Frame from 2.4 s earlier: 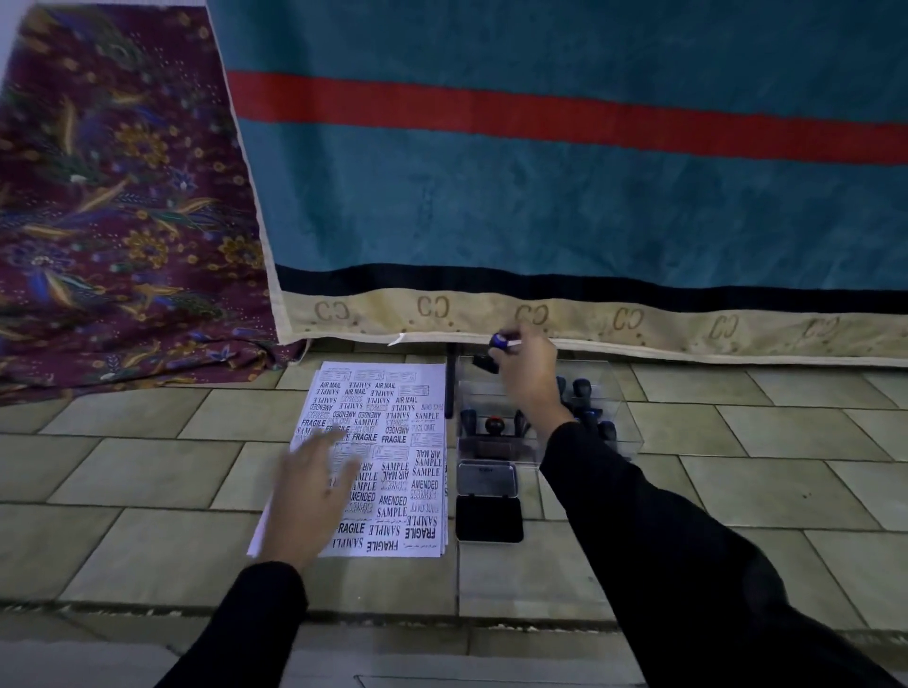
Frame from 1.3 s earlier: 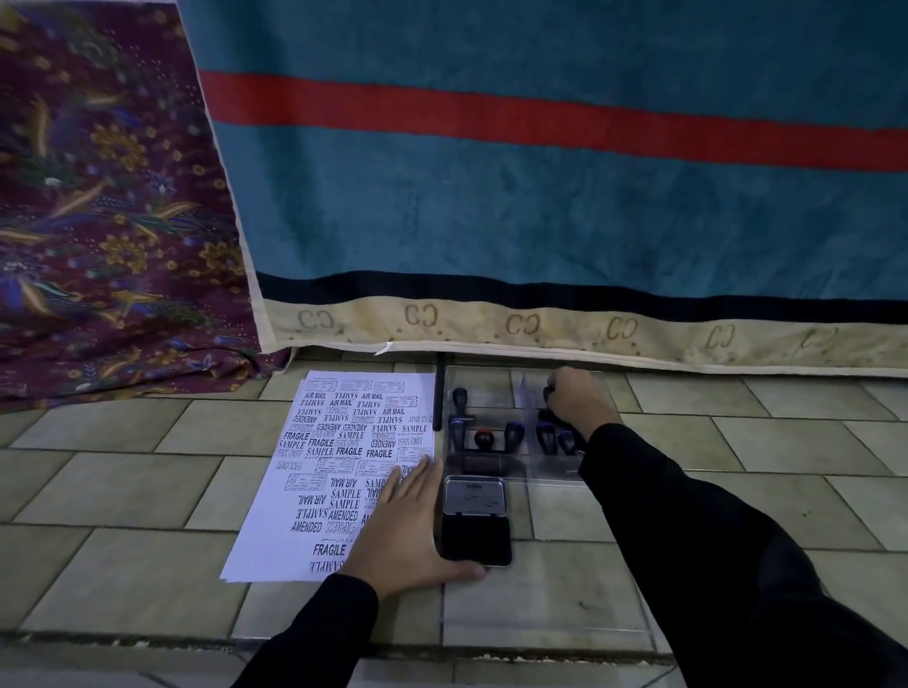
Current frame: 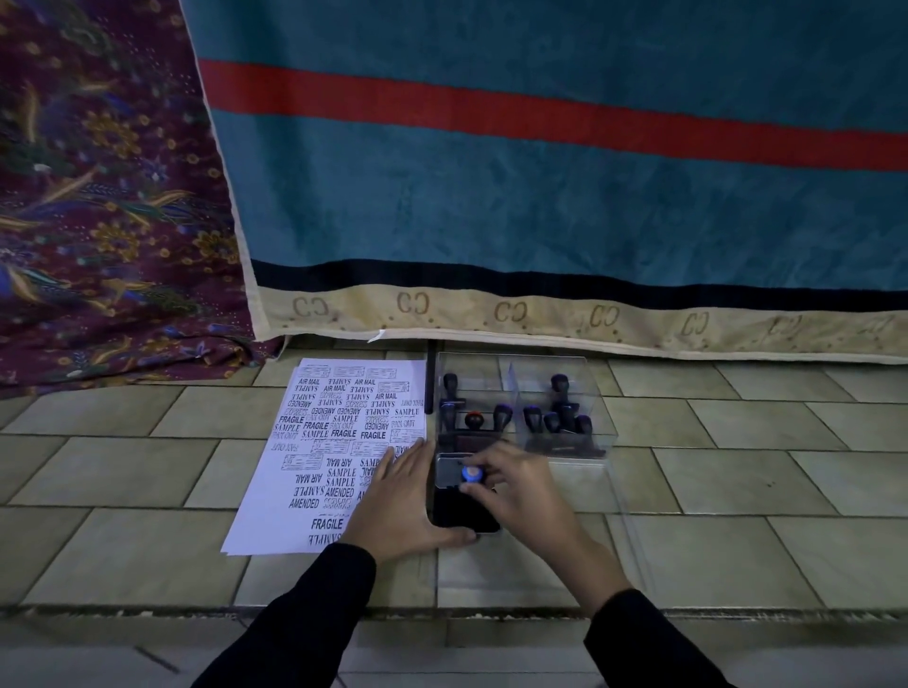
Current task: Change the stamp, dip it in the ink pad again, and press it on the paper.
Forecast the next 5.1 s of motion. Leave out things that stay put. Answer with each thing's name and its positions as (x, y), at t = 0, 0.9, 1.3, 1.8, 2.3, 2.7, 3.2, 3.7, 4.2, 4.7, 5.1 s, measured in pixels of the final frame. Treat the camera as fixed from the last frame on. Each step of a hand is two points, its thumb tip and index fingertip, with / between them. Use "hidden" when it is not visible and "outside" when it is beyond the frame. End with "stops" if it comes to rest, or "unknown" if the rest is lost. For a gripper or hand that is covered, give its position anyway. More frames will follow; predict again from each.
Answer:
dark stamp with blue cap: (470, 485) (470, 487) (465, 492) (351, 482) (291, 496) (282, 506) (283, 506) (477, 341) (482, 380) (478, 387) (478, 387)
left hand: (477, 532)/(434, 428) (476, 539)/(436, 430) (449, 482)/(424, 424) (273, 437)/(279, 420) (262, 466)/(266, 441) (261, 466)/(265, 441) (257, 464)/(266, 439) (386, 472)/(360, 408) (481, 548)/(432, 425) stops
right hand: (462, 482)/(466, 464) (466, 485)/(463, 460) (461, 493)/(458, 468) (350, 475)/(351, 451) (292, 491)/(293, 474) (291, 501)/(287, 492) (290, 507)/(287, 495) (476, 336)/(484, 322) (487, 374)/(485, 370) (564, 370)/(558, 365) (546, 383)/(549, 378)

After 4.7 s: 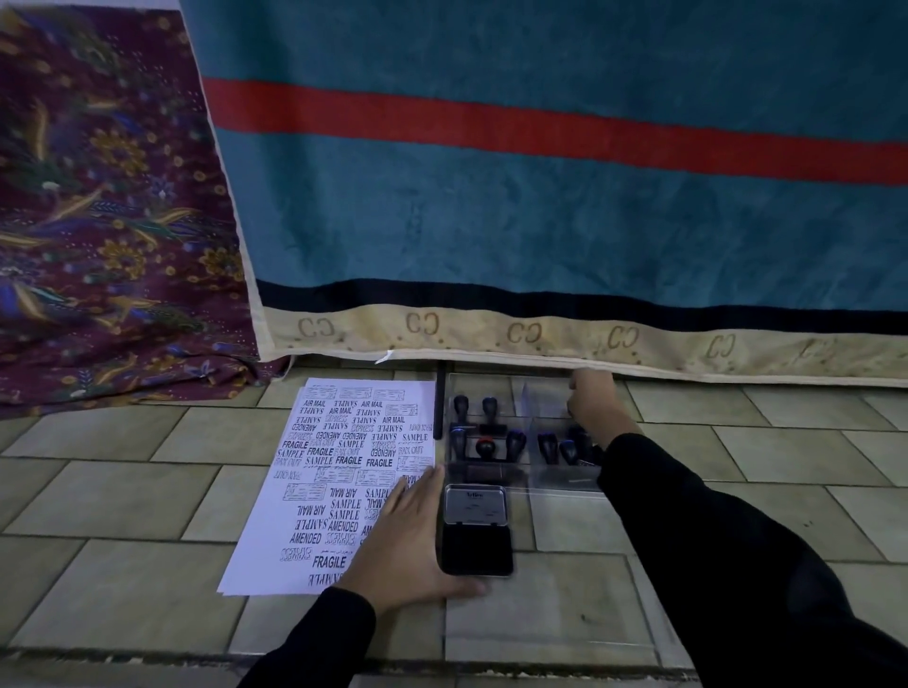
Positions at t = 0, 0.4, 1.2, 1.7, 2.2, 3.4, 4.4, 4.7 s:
dark stamp with purple cap: (568, 409) (563, 406) (516, 444) (474, 527) (474, 541) (435, 534) (268, 565) (265, 572)
left hand: (497, 594)/(449, 455) (493, 590)/(445, 457) (491, 582)/(446, 457) (489, 584)/(446, 460) (488, 583)/(446, 459) (282, 436)/(298, 423) (255, 500)/(268, 470) (256, 499)/(268, 471)
right hand: (580, 394)/(574, 389) (561, 407)/(565, 401) (516, 454)/(514, 425) (462, 530)/(464, 493) (465, 539)/(462, 507) (427, 533)/(430, 505) (279, 557)/(277, 541) (281, 567)/(277, 551)

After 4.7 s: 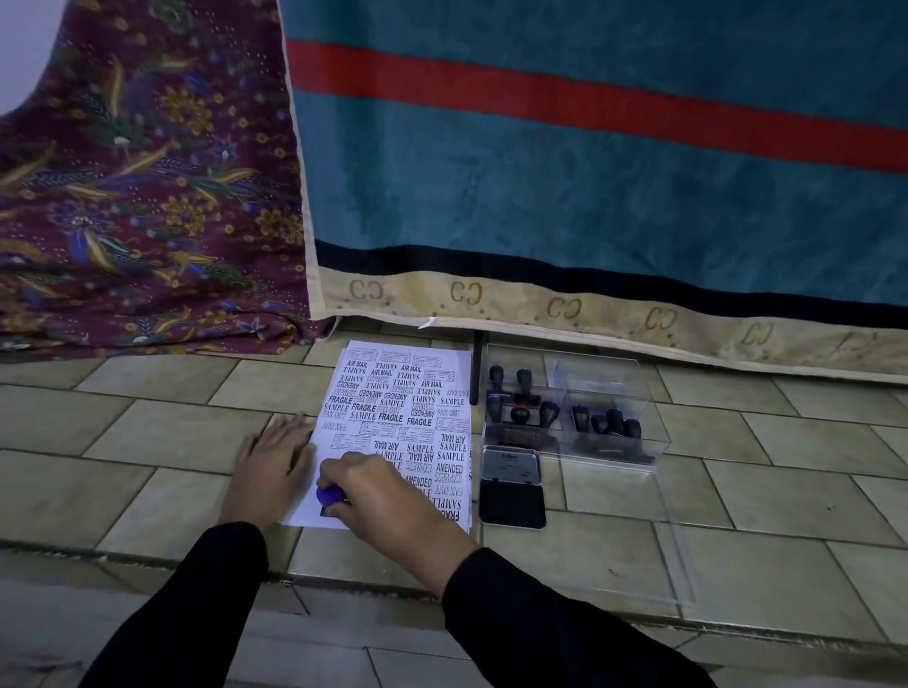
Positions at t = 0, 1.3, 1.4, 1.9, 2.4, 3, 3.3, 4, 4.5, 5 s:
dark stamp with purple cap: (331, 499) (507, 369) stops
dark stamp with light blue cap: (614, 420) hidden hidden hidden (617, 415) (621, 412) (575, 414) (519, 489) (522, 487) (517, 495)
left hand: (306, 445)/(316, 421) (300, 436)/(312, 424) (294, 439)/(308, 423) (363, 418)/(358, 391) (528, 532)/(481, 420) (528, 534)/(486, 424) (529, 534)/(486, 426) (524, 528)/(486, 427) (522, 528)/(484, 428) (486, 485)/(492, 440)
right hand: (337, 501)/(333, 487) (524, 364)/(517, 364) (542, 359)/(529, 346) (626, 404)/(613, 399) (620, 414)/(621, 408) (617, 410)/(618, 400) (571, 417)/(571, 393) (509, 491)/(505, 463) (514, 483)/(511, 457) (510, 490)/(516, 479)

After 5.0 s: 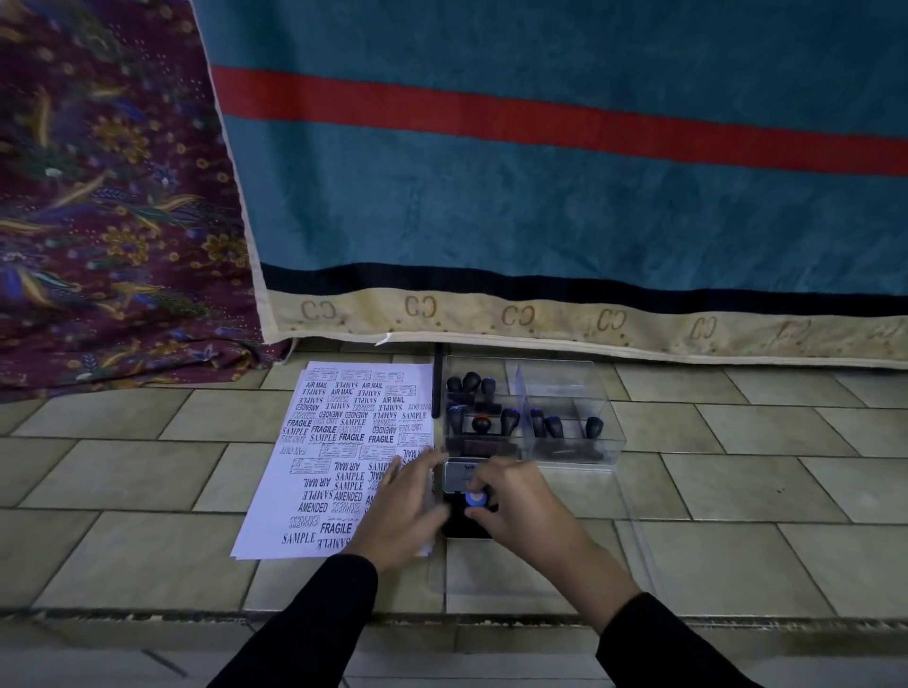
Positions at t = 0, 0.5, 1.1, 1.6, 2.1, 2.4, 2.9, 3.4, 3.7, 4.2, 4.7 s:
dark stamp with light blue cap: (474, 506) (440, 475) (278, 461) (274, 471) (277, 468) (471, 340) (543, 372) (531, 391) stops
left hand: (446, 499)/(451, 452) (291, 425)/(305, 412) (247, 470)/(262, 454) (241, 475)/(256, 456) (237, 481)/(257, 453) (289, 439)/(285, 414) (485, 543)/(430, 430) (484, 541)/(440, 435) stops
right hand: (469, 502)/(474, 490) (438, 469)/(434, 445) (286, 455)/(281, 444) (284, 468)/(278, 460) (291, 462)/(282, 459) (476, 341)/(487, 316) (550, 367)/(548, 355) (547, 379)/(538, 363) (548, 412)/(538, 402) (547, 416)/(541, 407) (560, 425)/(559, 414)

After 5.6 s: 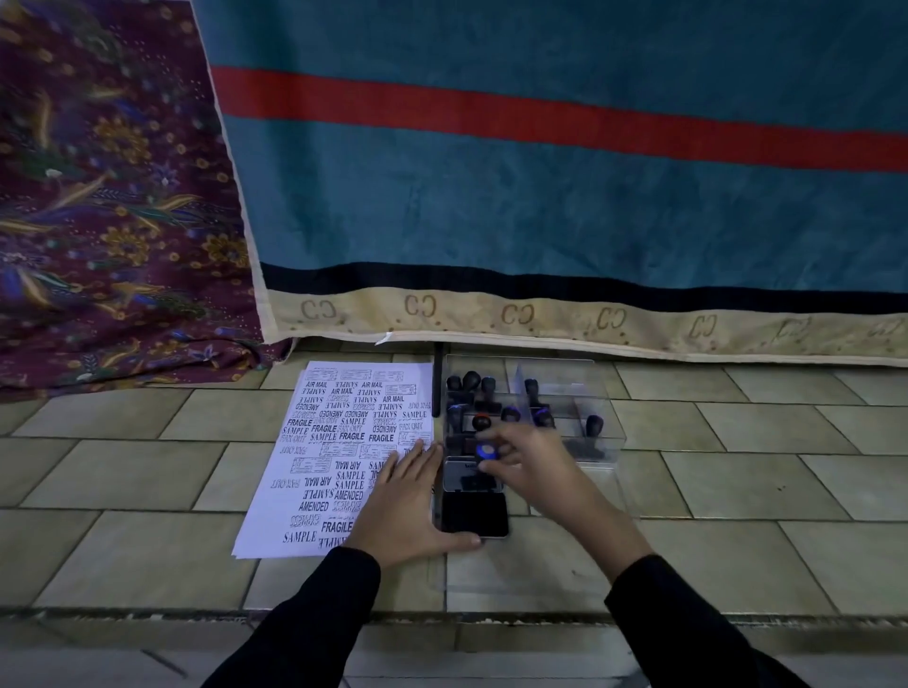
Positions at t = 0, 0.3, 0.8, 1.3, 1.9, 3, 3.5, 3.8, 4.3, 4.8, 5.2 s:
dark stamp with blue labeled cap: (482, 465) (477, 488) (473, 500) (475, 500) (306, 462) (268, 486) (406, 379) (574, 361) (554, 387) stops
left hand: (483, 536)/(440, 436) (482, 538)/(440, 438) (480, 538)/(440, 438) (407, 437)/(425, 430) (231, 492)/(257, 466) (241, 484)/(254, 465) (232, 459)/(242, 437) (450, 496)/(417, 422) (497, 543)/(436, 434) (490, 535)/(440, 434) (488, 540)/(440, 433)
right hand: (480, 462)/(476, 434) (468, 486)/(472, 466) (466, 505)/(475, 495) (468, 506)/(474, 487) (307, 460)/(301, 441) (285, 477)/(279, 479) (408, 380)/(419, 358) (581, 356)/(584, 343) (564, 380)/(558, 369) (552, 405)/(542, 398) (556, 421)/(555, 409)

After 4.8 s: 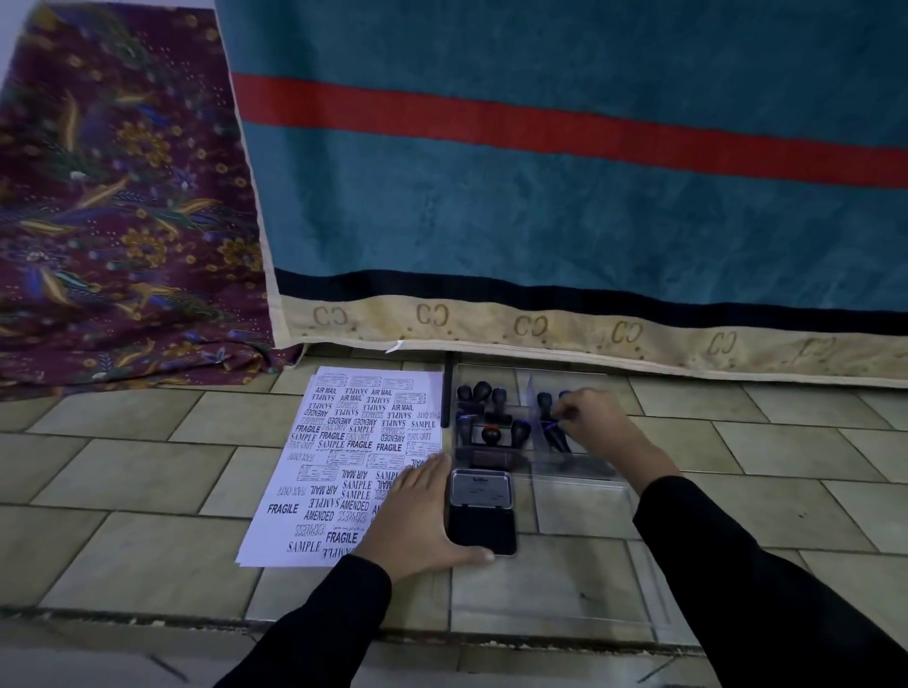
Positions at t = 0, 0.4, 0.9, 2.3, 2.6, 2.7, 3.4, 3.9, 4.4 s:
dark stamp with purple cap: (556, 437) (567, 435) (524, 453) (481, 520) (482, 507) (489, 499) (274, 488) (266, 504) (266, 510)
left hand: (497, 553)/(449, 445) (495, 559)/(448, 445) (493, 559)/(451, 447) (493, 559)/(451, 448) (434, 484)/(449, 451) (417, 459)/(437, 445) (249, 492)/(263, 463) (249, 503)/(262, 466) (242, 503)/(259, 466)
right hand: (563, 420)/(553, 412) (567, 437)/(567, 423) (525, 453)/(522, 426) (473, 524)/(472, 496) (474, 505)/(475, 481) (479, 498)/(479, 472) (275, 487)/(280, 463) (263, 503)/(271, 473) (275, 510)/(272, 488)

